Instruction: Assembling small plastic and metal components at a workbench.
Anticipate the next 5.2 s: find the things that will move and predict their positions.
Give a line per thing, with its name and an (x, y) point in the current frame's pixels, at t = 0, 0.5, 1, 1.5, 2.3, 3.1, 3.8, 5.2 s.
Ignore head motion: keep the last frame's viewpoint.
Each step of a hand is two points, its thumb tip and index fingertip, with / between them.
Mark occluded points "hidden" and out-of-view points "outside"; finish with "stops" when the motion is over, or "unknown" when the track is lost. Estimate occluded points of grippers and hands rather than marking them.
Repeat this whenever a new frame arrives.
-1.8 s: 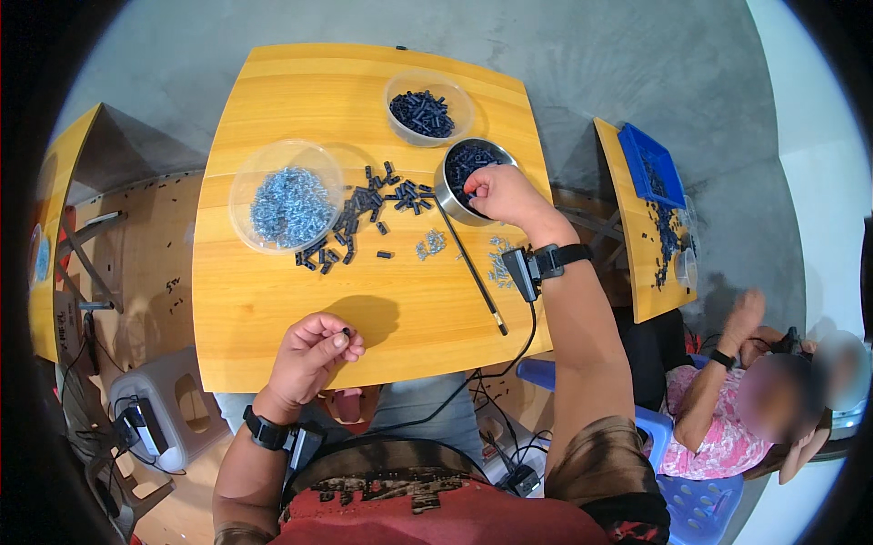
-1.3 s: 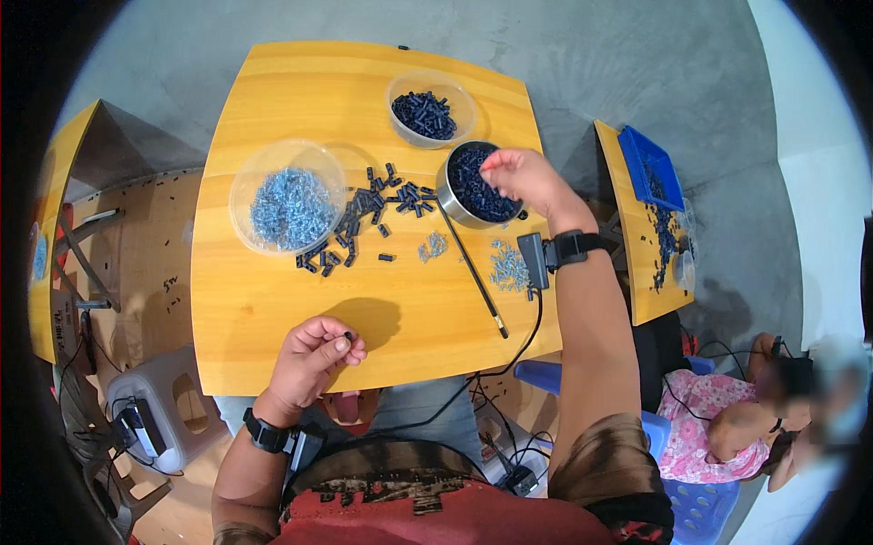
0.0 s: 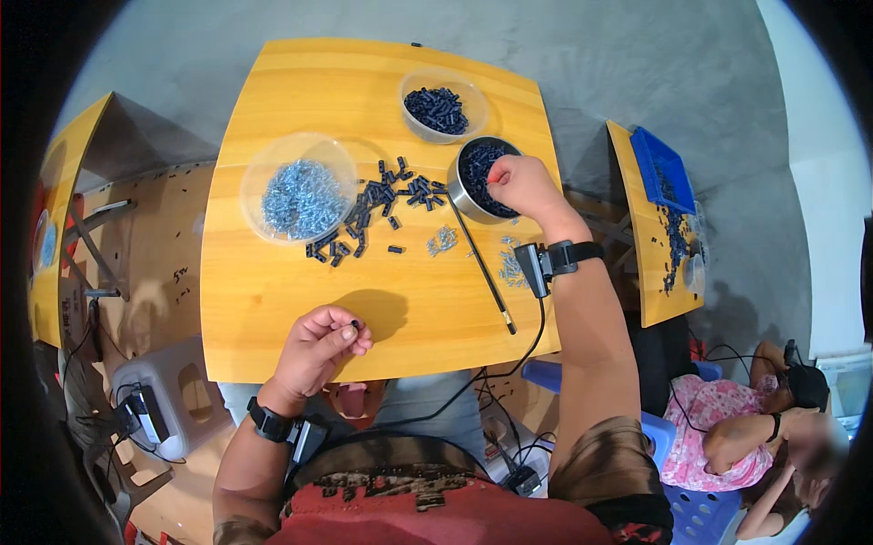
small black plastic sleeve: (356, 324) (363, 324) (372, 347) (380, 369) (373, 387) (362, 375) (361, 326) (351, 321)
small dark plastic insert: hidden hidden (389, 382) (392, 411) (385, 423) (398, 347) (392, 274) (394, 277)
left hand: (348, 333)/(351, 327) (354, 332)/(357, 326) (364, 358)/(368, 350) (373, 380)/(375, 370) (364, 400)/(369, 388) (354, 385)/(357, 377) (353, 338)/(356, 330) (342, 333)/(346, 325)
right hand: (491, 191)/(492, 186) (434, 287)/(434, 281) (393, 366)/(396, 351) (392, 391)/(392, 374) (398, 395)/(392, 380) (407, 329)/(407, 321) (400, 270)/(404, 262) (435, 300)/(438, 293)

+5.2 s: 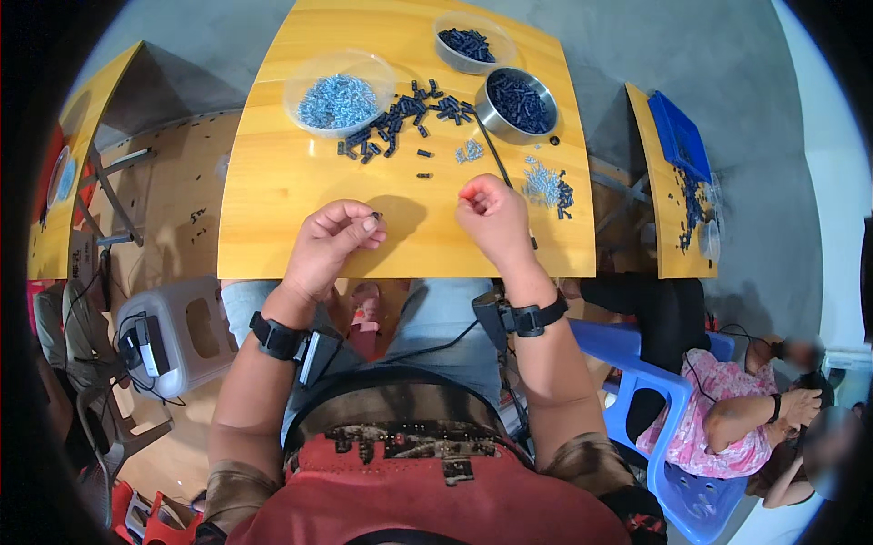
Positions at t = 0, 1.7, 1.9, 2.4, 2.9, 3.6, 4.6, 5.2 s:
small black plastic sleeve: (377, 215) (402, 271) (402, 269) (398, 262) (397, 269) (381, 243) (380, 242) (399, 259)
small dark plastic insert: (424, 176) (424, 176) (424, 176) (424, 176) (424, 176) (425, 175) (388, 249) (413, 259)
left hand: (367, 226)/(371, 219) (397, 285)/(400, 279) (395, 284)/(399, 279) (393, 277)/(397, 273) (393, 276)/(397, 272) (372, 253)/(378, 250) (377, 251)/(377, 246) (390, 269)/(396, 262)
right hand: (461, 209)/(465, 202) (414, 275)/(414, 264) (410, 280)/(409, 264) (404, 288)/(403, 260) (403, 292)/(402, 270) (431, 184)/(432, 176) (397, 255)/(397, 243) (420, 260)/(417, 253)

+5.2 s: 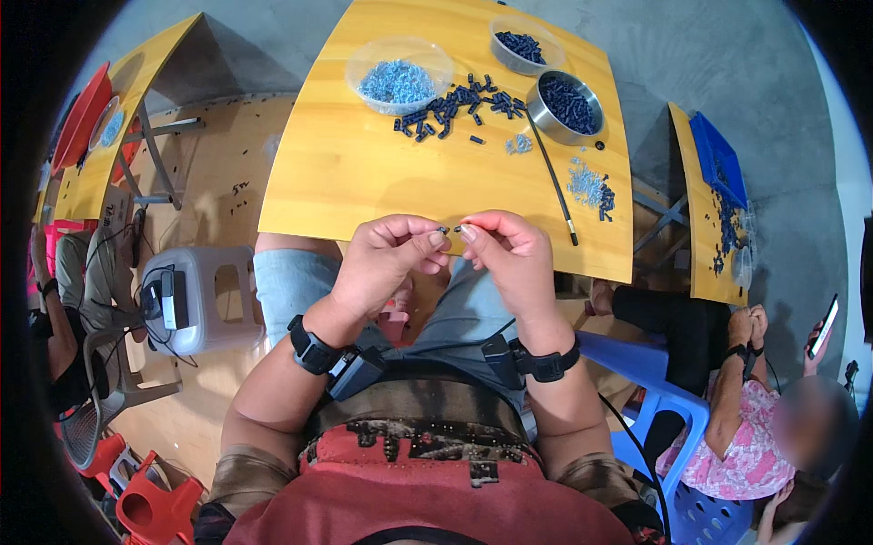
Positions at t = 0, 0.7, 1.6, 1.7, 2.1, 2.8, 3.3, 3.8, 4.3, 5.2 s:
small black plastic sleeve: (443, 230) (451, 239) (443, 236) (443, 235) (438, 234) (431, 233) (448, 240) (446, 245) stops
small dark plastic insert: (458, 229) (455, 235) (442, 233) (442, 233) (438, 231) (429, 230) (452, 234) (447, 241) (447, 243) (447, 249)
left hand: (433, 238)/(439, 234) (440, 250)/(446, 245) (439, 247)/(437, 242) (439, 247)/(435, 242) (435, 246)/(430, 243) (425, 240)/(422, 240) (434, 240)/(447, 242) (434, 247)/(444, 254) (432, 253)/(438, 258) (433, 261)/(441, 257)
right hand: (464, 234)/(462, 227) (467, 242)/(465, 232) (458, 237)/(460, 232) (458, 235)/(460, 230) (455, 235)/(455, 230) (448, 231)/(447, 227) (467, 235)/(470, 235) (460, 239)/(462, 241) (449, 241)/(452, 241) (456, 245)/(457, 247)

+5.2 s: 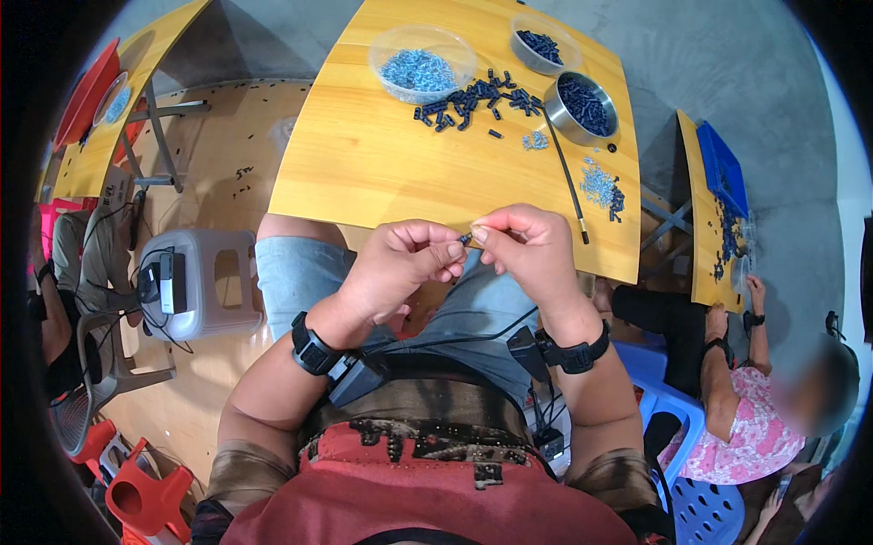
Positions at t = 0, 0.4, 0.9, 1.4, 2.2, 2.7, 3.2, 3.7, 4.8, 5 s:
small black plastic sleeve: (464, 240) (465, 242) (464, 236) (461, 246) (465, 249) (467, 248) (475, 242) hidden (486, 183) (489, 156)
small dark plastic insert: (471, 236) (472, 232) (469, 228) hidden hidden (471, 242) hidden hidden (523, 225) (523, 224)
left hand: (452, 249)/(460, 246) (457, 247)/(462, 251) (457, 238)/(460, 244) (461, 246)/(464, 256) (456, 260)/(462, 271) (454, 247)/(466, 260) (468, 245)/(471, 252) (477, 158)/(484, 152) (475, 184)/(482, 180) (480, 158)/(483, 154)
right hand: (476, 234)/(477, 236) (478, 241)/(477, 223) (462, 267)/(473, 224) (464, 268)/(468, 233) (464, 275)/(470, 246) (463, 270)/(474, 241) (503, 228)/(500, 222) (520, 220)/(524, 220) (521, 228)/(524, 226) (519, 230)/(527, 227)

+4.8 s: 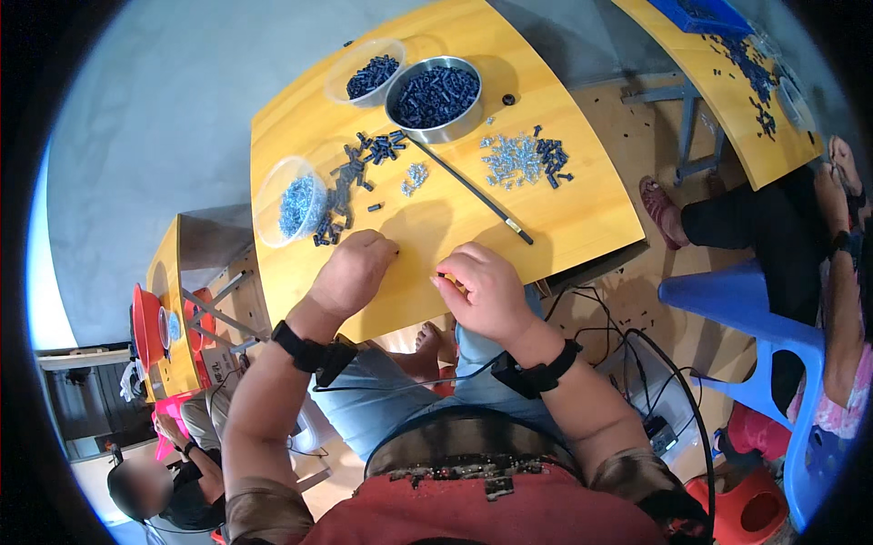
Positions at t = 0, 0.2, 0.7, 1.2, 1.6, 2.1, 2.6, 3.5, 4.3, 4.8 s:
small black plastic sleeve: (397, 252) (373, 234) (400, 277) (406, 284) (349, 222) (352, 224) (355, 226) (380, 265) (365, 248) (388, 311)
small dark plastic insert: (441, 275) (440, 273) (446, 273) (447, 275) (446, 276) (445, 281) (444, 276) (445, 282) (427, 291) (413, 297)
left hand: (387, 261)/(391, 253) (365, 245)/(367, 238) (389, 286)/(397, 273) (395, 297)/(407, 277) (340, 233)/(341, 223) (374, 261)/(377, 256) (357, 252)/(361, 245) (369, 274)/(376, 264) (356, 261)/(362, 254) (380, 325)/(385, 308)
right hand: (439, 280)/(444, 274) (440, 282)/(445, 275) (446, 281)/(449, 275) (447, 283)/(452, 278) (446, 281)/(450, 277) (448, 286)/(448, 279) (446, 282)/(446, 278) (447, 285)/(448, 282) (448, 279)/(449, 273) (409, 309)/(402, 297)

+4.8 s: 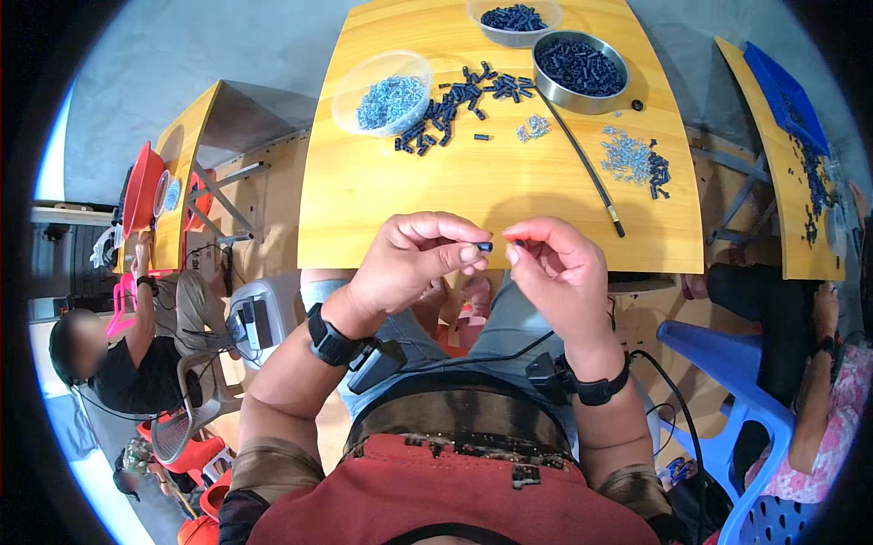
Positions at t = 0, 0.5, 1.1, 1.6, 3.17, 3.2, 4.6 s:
small black plastic sleeve: (483, 247) (486, 255) (490, 249) (479, 243) (488, 258) (488, 258) (471, 278)
small dark plastic insert: (520, 243) (497, 254) hidden hidden hidden hidden hidden
left hand: (468, 258)/(480, 243) (473, 268)/(486, 248) (476, 263)/(487, 240) (455, 243)/(474, 236) (470, 261)/(486, 246) (470, 260)/(486, 245) (458, 289)/(469, 280)
right hand: (508, 254)/(508, 238) (501, 263)/(502, 252) (503, 259)/(503, 251) (503, 260)/(504, 249) (506, 272)/(510, 265) (508, 272)/(512, 265) (484, 285)/(482, 275)

